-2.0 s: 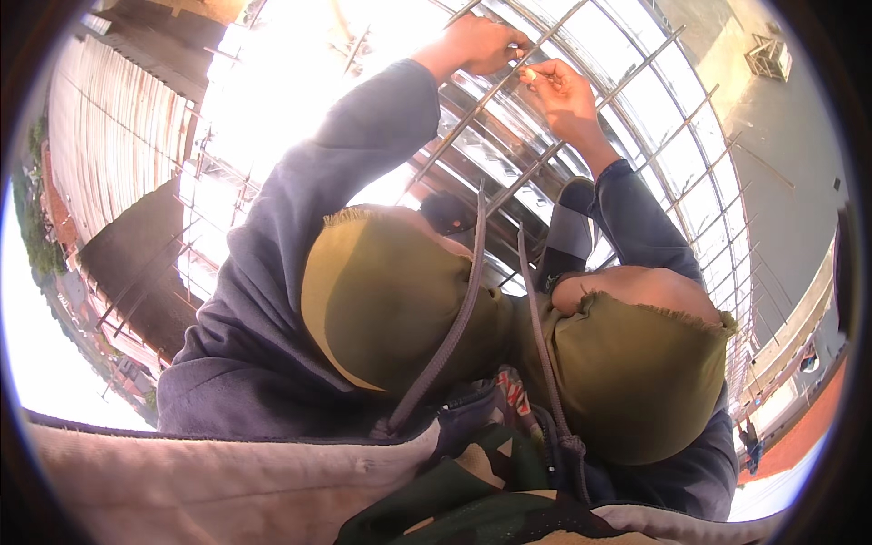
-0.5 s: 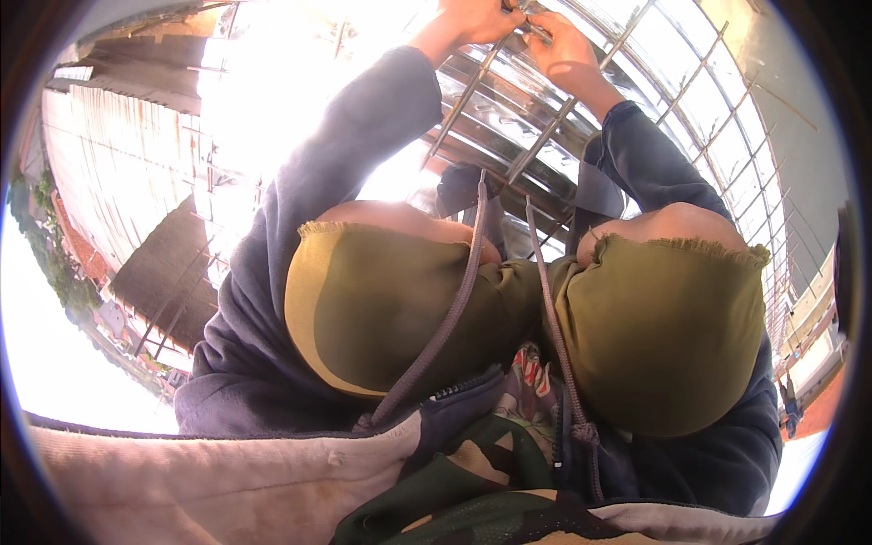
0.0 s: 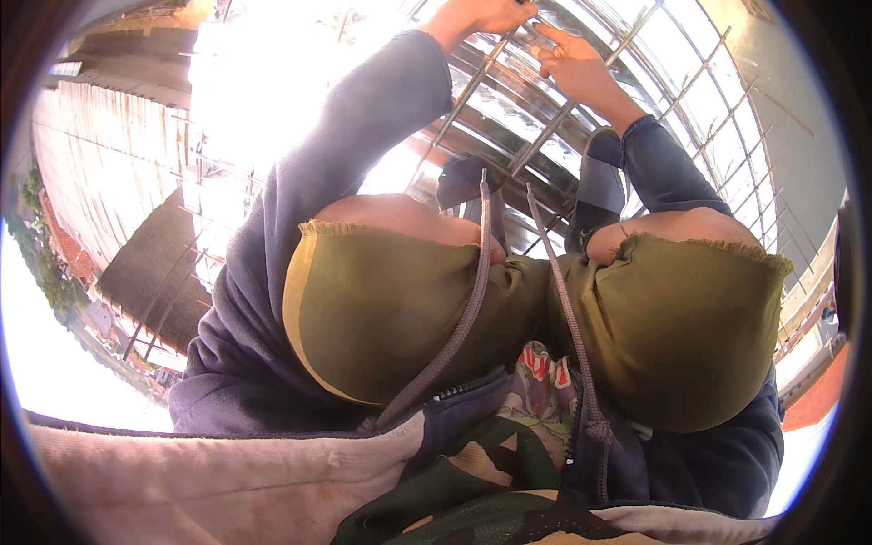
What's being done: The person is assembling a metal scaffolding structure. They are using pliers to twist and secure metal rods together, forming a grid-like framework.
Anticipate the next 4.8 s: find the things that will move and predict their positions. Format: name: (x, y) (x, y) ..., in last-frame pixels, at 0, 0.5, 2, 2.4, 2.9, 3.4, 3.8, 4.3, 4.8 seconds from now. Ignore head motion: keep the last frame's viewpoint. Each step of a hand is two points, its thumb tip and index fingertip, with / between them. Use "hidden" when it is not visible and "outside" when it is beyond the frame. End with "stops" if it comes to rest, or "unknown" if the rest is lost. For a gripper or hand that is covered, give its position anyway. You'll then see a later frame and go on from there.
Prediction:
thin tie wire piece: (531, 23) (534, 21) (546, 15) (540, 20) (533, 10) (532, 0) (538, 18) (525, 17) (551, 2)
left hand: (539, 5)/outside (541, 27)/(536, 0) (539, 12)/outside (526, 8)/outside (524, 1)/outside outside (534, 0)/outside (529, 23)/(535, 1) (545, 16)/(546, 1)
right hand: (537, 51)/(539, 30) (543, 22)/(534, 26) (571, 25)/(559, 17) (557, 45)/(543, 27) (538, 26)/(535, 20) outside (551, 43)/(545, 33) (529, 21)/(523, 18) (569, 8)/outside

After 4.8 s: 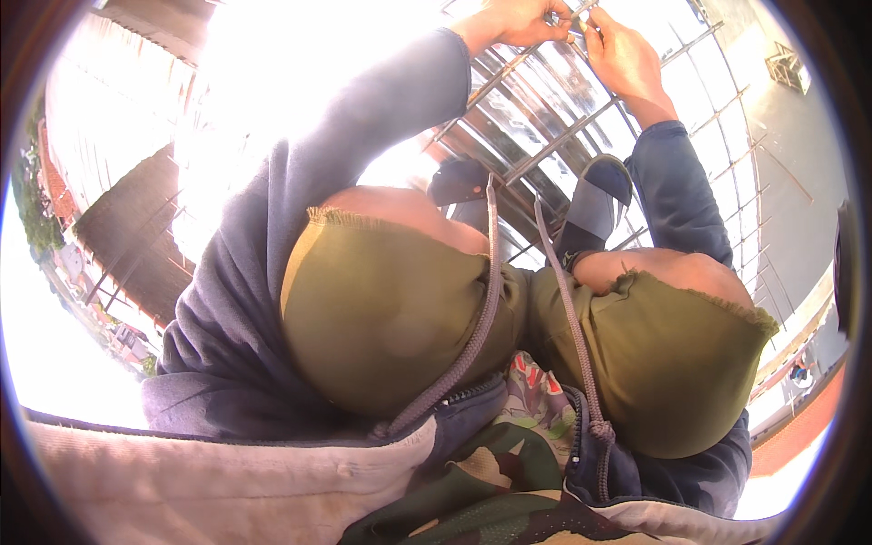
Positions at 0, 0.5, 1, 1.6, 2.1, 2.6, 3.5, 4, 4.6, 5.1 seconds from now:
metal pincer pliers with black grips: hidden hidden hidden (653, 250) (715, 144) (631, 33) (627, 69) (624, 39) (626, 51) (632, 79)
thin tie wire piece: (576, 23) (543, 27) hidden hidden (564, 23) (564, 23) (558, 28) (562, 31) (570, 25) hidden
left hand: (567, 35)/(570, 21) (547, 18)/(555, 4) (545, 38)/(542, 15) (531, 47)/(533, 12) (540, 49)/(552, 21) (552, 47)/(562, 14) (542, 40)/(558, 14) (542, 39)/(555, 12) (549, 41)/(558, 6) (647, 98)/(646, 81)
right hand: (592, 33)/(589, 23) (556, 34)/(549, 22) (650, 125)/(632, 128) (640, 247)/(650, 255) (705, 163)/(714, 181) (649, 59)/(650, 45) (639, 101)/(631, 56) (675, 47)/(651, 19) (662, 77)/(664, 70) (706, 117)/(719, 133)

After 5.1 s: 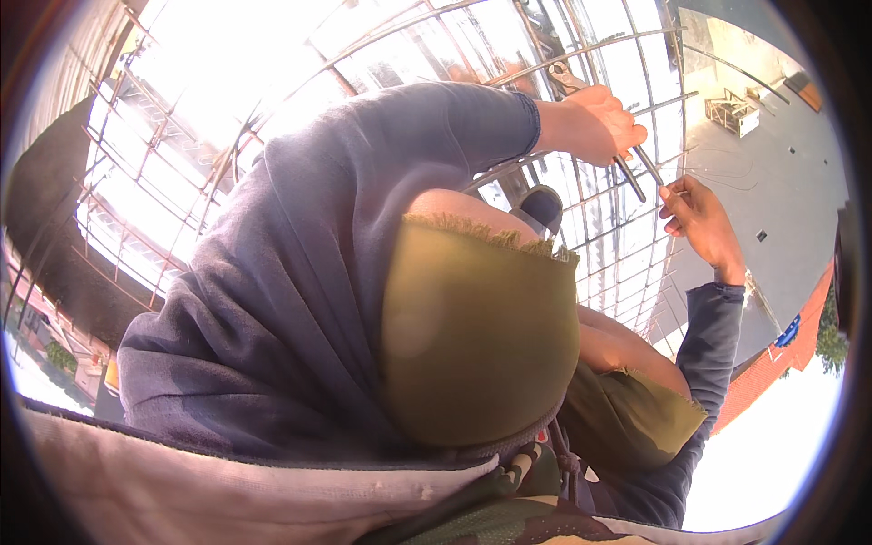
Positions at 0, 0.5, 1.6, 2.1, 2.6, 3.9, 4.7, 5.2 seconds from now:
metal pincer pliers with black grips: (606, 134) (620, 137) (614, 140) (625, 135) (632, 121) (641, 160) (617, 142) (592, 59)
left hand: (614, 153)/(618, 138) (617, 149)/(623, 142) (613, 157)/(629, 150) (624, 138)/(646, 130) (628, 138)/(632, 130) (536, 22)/outside (514, 22)/outside (632, 74)/(582, 53)
right hand: (667, 189)/(673, 204) (676, 198)/(683, 187) (610, 190)/(617, 188) (631, 169)/(641, 160) (651, 144)/(661, 141) (633, 192)/(636, 208) (617, 177)/(623, 183) (596, 113)/(596, 98)

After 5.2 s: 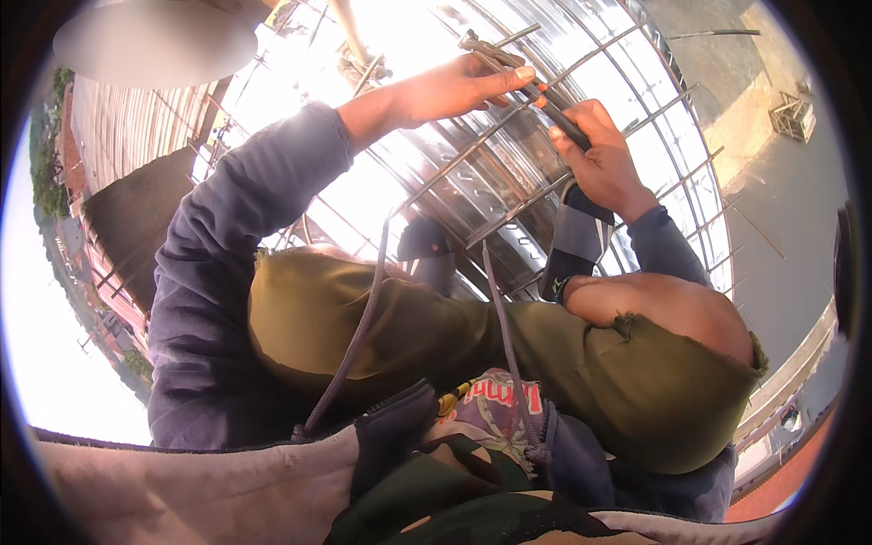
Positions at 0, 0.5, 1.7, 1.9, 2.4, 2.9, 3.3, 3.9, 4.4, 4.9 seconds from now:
metal pincer pliers with black grips: (529, 87) (542, 90) (569, 139) (588, 129) (563, 125) (554, 124) (546, 157) (558, 120) (579, 112) (553, 151)
left hand: (539, 86)/(526, 85) (533, 73)/(526, 84) (586, 125)/(581, 134) (503, 87)/(500, 55) (495, 85)/(492, 47) (508, 81)/(507, 37) (498, 74)/(501, 42) (512, 92)/(510, 51) (511, 94)/(510, 56) (505, 89)/(506, 54)
right hand: (555, 135)/(557, 121) (574, 114)/(562, 104) (575, 164)/(540, 164) (592, 155)/(591, 154) (613, 149)/(607, 135) (607, 154)/(602, 144) (568, 176)/(584, 168) (612, 141)/(608, 103) (632, 120)/(637, 111) (578, 178)/(592, 182)

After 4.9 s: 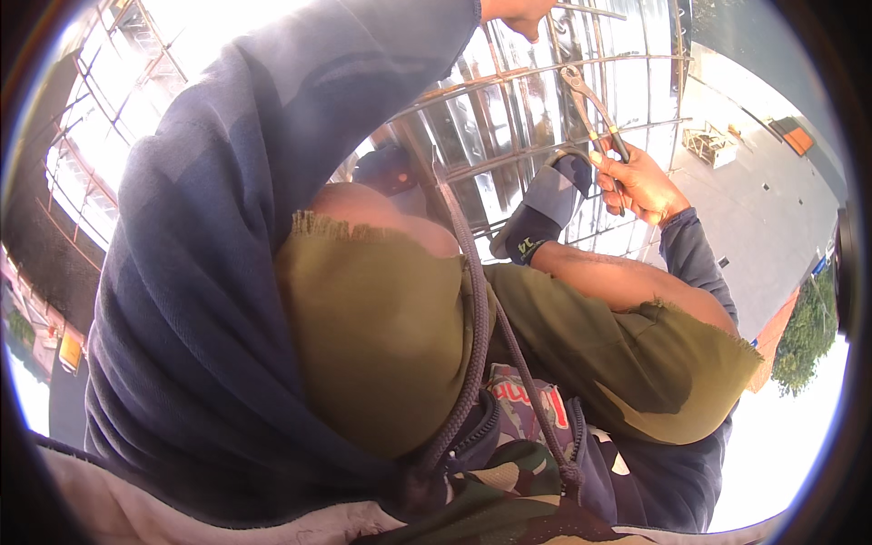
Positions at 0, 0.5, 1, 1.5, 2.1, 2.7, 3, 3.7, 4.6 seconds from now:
metal pincer pliers with black grips: (599, 125) (587, 134) (583, 130) (550, 158) (645, 95) (536, 97) (415, 85) (514, 82) (514, 82)
left hand: (526, 32)/(548, 2) (526, 17)/outside (518, 14)/outside outside outside (538, 70)/(519, 85) (431, 78)/(393, 82) (625, 58)/(606, 50) (597, 78)/(594, 73)
right hand: (593, 153)/(597, 160) (593, 134)/(582, 167) (564, 142)/(578, 175) (556, 179)/(558, 189) (632, 127)/(635, 118) (586, 137)/(580, 115) (605, 130)/(611, 125) (625, 95)/(622, 97) (630, 99)/(619, 91)

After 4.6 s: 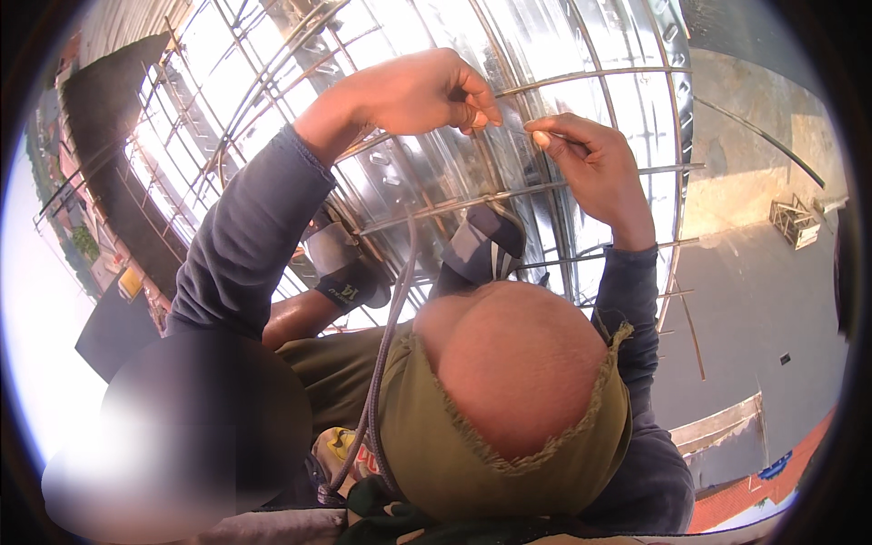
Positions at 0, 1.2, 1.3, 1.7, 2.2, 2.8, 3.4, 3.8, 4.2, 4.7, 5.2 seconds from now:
thin tie wire piece: (514, 120) (535, 72) (542, 77) (542, 96) (513, 85) (509, 87) (512, 86) (515, 90) (519, 90) (487, 93) (530, 80)
left hand: (480, 118)/(496, 111) (486, 49)/(506, 25) (488, 51)/(509, 25) (489, 55)/(509, 26) (478, 74)/(487, 50) (482, 80)/(484, 70) (488, 74)/(488, 61) (490, 79)/(482, 70) (506, 91)/(514, 72) (486, 95)/(499, 81) (529, 97)/(503, 63)
right hand: (546, 137)/(536, 128) (554, 74)/(549, 66) (567, 86)/(560, 77) (570, 117)/(562, 107) (549, 108)/(539, 95) (540, 104)/(534, 95) (531, 99)/(532, 94) (545, 104)/(546, 99) (519, 107)/(514, 96) (488, 107)/(493, 101) (551, 70)/(550, 63)

